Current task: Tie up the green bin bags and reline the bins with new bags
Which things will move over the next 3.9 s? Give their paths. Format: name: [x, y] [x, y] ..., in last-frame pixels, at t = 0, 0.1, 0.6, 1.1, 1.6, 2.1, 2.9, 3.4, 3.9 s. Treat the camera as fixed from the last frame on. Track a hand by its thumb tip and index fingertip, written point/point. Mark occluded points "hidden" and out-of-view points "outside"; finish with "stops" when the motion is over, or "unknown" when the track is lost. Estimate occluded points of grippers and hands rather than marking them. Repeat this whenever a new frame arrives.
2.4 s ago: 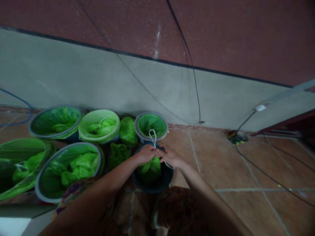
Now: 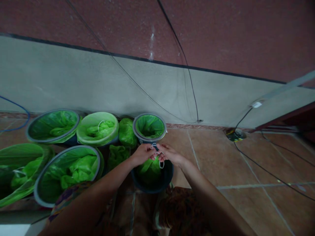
left hand: [159, 151]/[156, 155] [157, 150]/[155, 153] [153, 153]/[155, 154] [155, 152]/[157, 149] [153, 153]/[154, 155] [152, 154]/[153, 156] [153, 152]/[152, 154] [162, 160]/[160, 162] [165, 167]/[164, 167]
right hand: [156, 145]/[156, 149] [156, 146]/[157, 148] [155, 152]/[155, 153] [155, 152]/[156, 154] [159, 151]/[158, 154] [161, 148]/[159, 150] [164, 141]/[162, 136] [172, 137]/[170, 127] [172, 135]/[169, 130]

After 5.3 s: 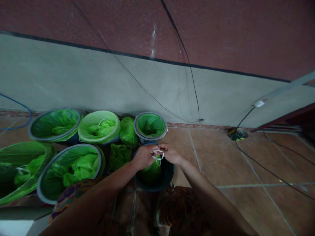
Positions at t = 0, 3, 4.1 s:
filled green bin bag with white drawstring: [152, 170] [147, 172] [106, 117]
left hand: [155, 154]/[159, 155] [150, 152]/[151, 157] [133, 131]/[138, 129]
right hand: [154, 153]/[153, 154] [155, 170]/[148, 146] [123, 124]/[127, 118]

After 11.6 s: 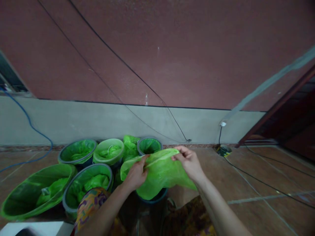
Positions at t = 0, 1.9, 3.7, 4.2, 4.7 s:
empty green bin bag: [160, 172] [173, 163] [146, 192] [142, 192] [135, 178]
left hand: [148, 170]/[150, 156] [133, 151]/[133, 150] unknown

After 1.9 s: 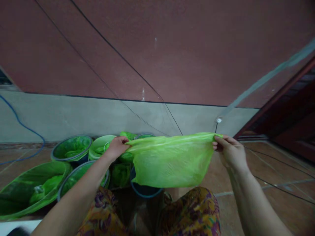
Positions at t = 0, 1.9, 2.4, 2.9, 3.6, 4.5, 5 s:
empty green bin bag: [170, 159] [143, 188] [139, 188] [132, 174] [139, 158] [142, 164] [143, 171]

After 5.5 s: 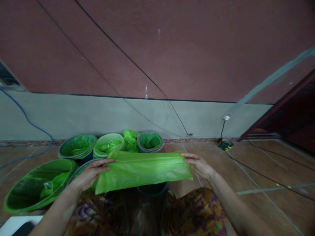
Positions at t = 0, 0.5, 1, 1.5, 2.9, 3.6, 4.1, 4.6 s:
empty green bin bag: [147, 169] [147, 164] [144, 166] [133, 169] [154, 181] [155, 179] [154, 182] [153, 176]
left hand: [112, 168]/[115, 162] [111, 167]/[114, 162] [109, 164]/[108, 161] [116, 165]/[119, 162] [148, 167]/[146, 160] [144, 170]/[150, 166] [144, 178]/[144, 171] [134, 166]/[131, 164]
right hand: [184, 160]/[180, 157] [184, 163]/[179, 160] [178, 155]/[176, 157] unknown

